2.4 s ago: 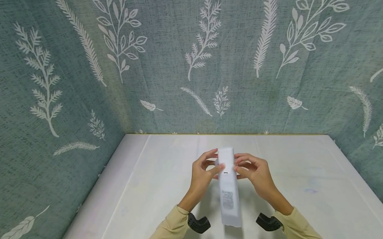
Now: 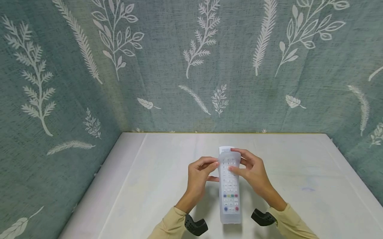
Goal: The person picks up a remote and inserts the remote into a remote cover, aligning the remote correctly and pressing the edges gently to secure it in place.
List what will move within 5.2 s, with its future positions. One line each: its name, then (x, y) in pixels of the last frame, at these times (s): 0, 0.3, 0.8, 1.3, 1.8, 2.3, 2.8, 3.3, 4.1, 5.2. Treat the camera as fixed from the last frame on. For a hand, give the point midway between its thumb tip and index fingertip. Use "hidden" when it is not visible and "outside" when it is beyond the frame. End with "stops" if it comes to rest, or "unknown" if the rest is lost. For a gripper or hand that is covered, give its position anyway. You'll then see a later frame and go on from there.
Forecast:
right hand: (225, 159) (223, 160) (227, 160) (228, 161) (226, 160) (223, 164) (222, 168) (226, 160) (223, 161) (226, 162)

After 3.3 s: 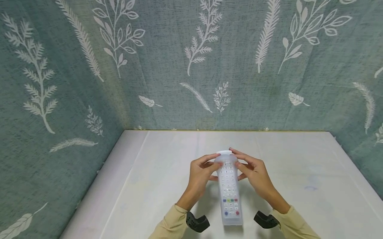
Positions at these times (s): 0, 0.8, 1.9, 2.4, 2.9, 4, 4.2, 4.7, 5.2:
white remote control: (229, 187) (228, 185) (227, 184) (228, 181) (228, 180) (234, 179) (234, 179) (235, 182) (233, 181)
translucent silicone remote cover: (229, 189) (228, 187) (227, 186) (227, 182) (228, 181) (233, 181) stops
left hand: (216, 158) (214, 158) (216, 162) (223, 162) (222, 162) (218, 155) (217, 152) (217, 156) (220, 151)
right hand: (228, 158) (224, 160) (228, 160) (229, 157) (228, 157) (231, 151) (231, 150) (230, 154) (230, 154)

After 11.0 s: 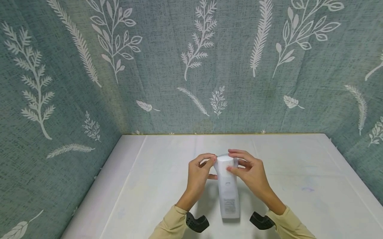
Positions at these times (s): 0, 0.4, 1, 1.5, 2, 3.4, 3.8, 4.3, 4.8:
right hand: (223, 161) (222, 162) (223, 163) (224, 161) (224, 161) (228, 155) (229, 155) (228, 159) (227, 159)

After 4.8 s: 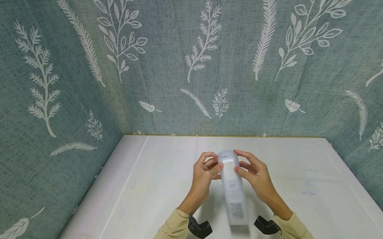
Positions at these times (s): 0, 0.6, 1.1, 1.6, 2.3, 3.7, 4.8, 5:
white remote control: (233, 188) (235, 183) (237, 179) (237, 178) (235, 179) (234, 175) (235, 167) (234, 167)
translucent silicone remote cover: (233, 188) (235, 183) (237, 179) (237, 178) (235, 179) (234, 175) (235, 167) (234, 167)
left hand: (215, 160) (217, 166) (228, 197) (231, 206) (230, 208) (230, 205) (228, 185) (228, 181)
right hand: (230, 160) (233, 156) (239, 151) (240, 150) (238, 150) (237, 148) (238, 155) (238, 158)

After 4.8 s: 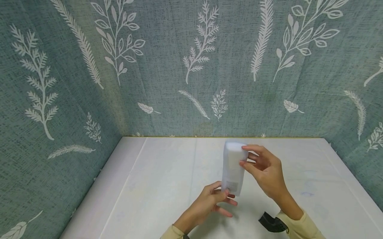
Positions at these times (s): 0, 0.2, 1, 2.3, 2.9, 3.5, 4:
white remote control: (233, 169) (233, 168) (230, 177) (228, 181) (230, 180) (230, 177) hidden
translucent silicone remote cover: (233, 169) (233, 168) (230, 177) (228, 181) (230, 180) (230, 177) hidden
left hand: (227, 187) (226, 182) (215, 174) (213, 164) (214, 163) (219, 171) unknown
right hand: (236, 156) (235, 160) (233, 178) (232, 195) (231, 177) (231, 177) unknown

